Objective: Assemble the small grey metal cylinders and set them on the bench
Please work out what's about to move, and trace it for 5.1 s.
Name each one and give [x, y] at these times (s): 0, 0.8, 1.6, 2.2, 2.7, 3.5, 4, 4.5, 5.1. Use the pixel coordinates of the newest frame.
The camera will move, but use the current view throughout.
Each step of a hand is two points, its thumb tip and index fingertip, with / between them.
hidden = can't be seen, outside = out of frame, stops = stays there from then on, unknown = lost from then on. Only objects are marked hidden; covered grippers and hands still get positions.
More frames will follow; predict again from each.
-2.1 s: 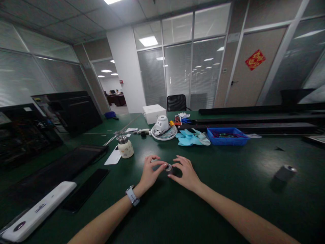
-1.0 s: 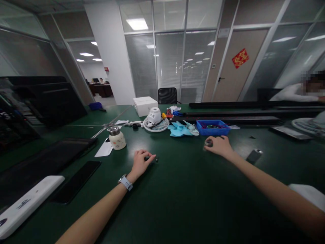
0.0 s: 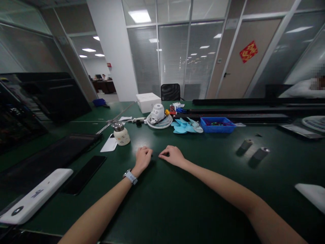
grey metal cylinder: [261, 154] [261, 154] [261, 154] [261, 154] [261, 154] [261, 154] [226, 147] [169, 155] [169, 154]
tiny metal fitting: [159, 157] [248, 139] [247, 139] [247, 138] [248, 139] hidden hidden hidden hidden
tiny metal fitting: hidden hidden hidden hidden hidden hidden hidden [168, 151] [160, 155]
left hand: [151, 150]/[153, 156] [153, 149]/[152, 158] [153, 150]/[152, 157] [153, 150]/[151, 157] [153, 150]/[152, 158] [154, 150]/[152, 158] [155, 150]/[154, 157] [166, 153]/[166, 149] [158, 156]/[159, 153]
right hand: [159, 156]/[160, 155] [250, 140]/[248, 138] [250, 141]/[246, 138] [250, 139]/[247, 138] [250, 139]/[247, 139] [250, 145]/[260, 140] [217, 150]/[221, 141] [164, 161]/[166, 152] [166, 159]/[165, 153]

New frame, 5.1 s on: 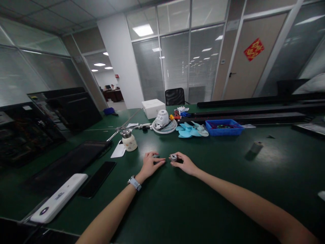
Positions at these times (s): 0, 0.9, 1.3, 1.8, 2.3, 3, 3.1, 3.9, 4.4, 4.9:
grey metal cylinder: [256, 148] [256, 148] [256, 148] [256, 148] [256, 148] [256, 148] [256, 148] [249, 146] [172, 157] [174, 161]
grey metal cylinder: [174, 159] [262, 154] [268, 156] stops
tiny metal fitting: [166, 160] [164, 161] [164, 161] [163, 162] [231, 143] [271, 147] [271, 148] hidden hidden hidden
left hand: [164, 161]/[165, 158] [155, 157]/[158, 163] [156, 158]/[158, 163] [156, 158]/[159, 163] [157, 158]/[159, 163] [157, 158]/[160, 163] [157, 158]/[160, 163] [157, 158]/[160, 163] [160, 156]/[162, 154] [172, 154]/[173, 154]
right hand: [171, 164]/[171, 158] [254, 155]/[261, 152] [207, 158]/[207, 149] [163, 162]/[163, 161] [233, 146]/[232, 143] [273, 149]/[273, 146] [273, 149]/[273, 146] [241, 144]/[248, 144] [170, 163]/[170, 154] [171, 165]/[172, 157]

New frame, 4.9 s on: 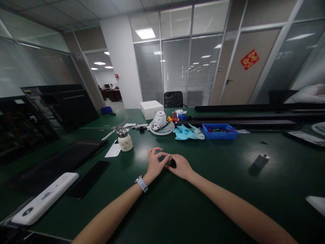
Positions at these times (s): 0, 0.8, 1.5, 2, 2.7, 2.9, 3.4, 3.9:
grey metal cylinder: [169, 162] [170, 159] [192, 153] [241, 149] stops
tiny metal fitting: [170, 156] [160, 160] [158, 161] [158, 161] [158, 162] [180, 153] [247, 145] [246, 146]
left hand: [168, 155]/[169, 155] [159, 160]/[159, 160] [151, 156]/[152, 164] [153, 157]/[152, 165] [153, 154]/[153, 162] stops
right hand: [166, 166]/[168, 158] [166, 166]/[167, 156] [187, 156]/[189, 150] [235, 147]/[241, 143] [158, 162]/[159, 160] [181, 153]/[181, 153] [249, 146]/[252, 146] [248, 146]/[251, 146]

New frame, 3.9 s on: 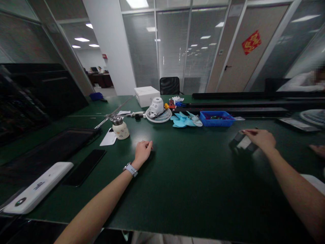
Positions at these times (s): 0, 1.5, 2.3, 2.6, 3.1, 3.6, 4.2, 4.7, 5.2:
grey metal cylinder: [252, 146] [170, 147] [182, 143] [235, 142] [250, 143] stops
tiny metal fitting: hidden [170, 142] [160, 149] [160, 149] [160, 149] [162, 150] [253, 136] [251, 137] hidden
left hand: [152, 141]/[152, 150] [169, 142]/[169, 140] [148, 143]/[154, 145] [150, 144]/[154, 149] stops
right hand: [244, 131]/[246, 132] [165, 152]/[166, 144] [179, 148]/[178, 141] [228, 143]/[232, 138] [207, 146]/[206, 137] [163, 150]/[163, 149] [256, 137]/[254, 135] [254, 138]/[251, 137] [236, 132]/[241, 130]

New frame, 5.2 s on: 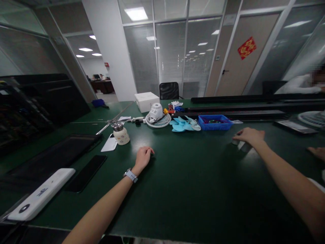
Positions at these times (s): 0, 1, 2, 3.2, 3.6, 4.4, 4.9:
grey metal cylinder: [238, 138] [167, 151] [207, 137] [235, 138] stops
tiny metal fitting: hidden [167, 146] [156, 154] [155, 154] [194, 131] [235, 132] [234, 132]
left hand: [150, 150]/[154, 154] [165, 145]/[165, 144] [151, 147]/[154, 148] stops
right hand: [233, 135]/[238, 134] [165, 159]/[165, 148] [203, 142]/[204, 137] [155, 155]/[155, 154] [196, 133]/[192, 131] [238, 132]/[236, 130] [236, 132]/[234, 131]

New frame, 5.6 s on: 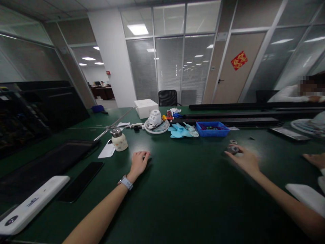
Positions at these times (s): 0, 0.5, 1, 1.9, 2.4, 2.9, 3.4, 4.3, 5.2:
grey metal cylinder: [232, 144] [232, 144] [232, 144] [232, 144] [232, 144] [232, 144] [232, 144] [231, 144] [169, 157]
grey metal cylinder: [234, 150] [171, 158] [172, 159] [202, 152] [243, 152] stops
tiny metal fitting: hidden hidden [168, 151] [159, 161] [159, 161] [156, 162] [232, 141] hidden hidden
left hand: [149, 153]/[149, 155] [165, 157]/[166, 152] [166, 152]/[167, 150] [149, 153]/[150, 160] [145, 154]/[148, 159] [148, 152]/[148, 160] [150, 153]/[149, 162] [150, 153]/[149, 162] [167, 156]/[168, 153]
right hand: [226, 151]/[229, 145] [168, 166]/[167, 154] [169, 165]/[169, 157] [199, 156]/[200, 149] [237, 146]/[247, 140] [156, 163]/[157, 160] [233, 143]/[234, 142] [226, 144]/[235, 144] [167, 162]/[169, 156]

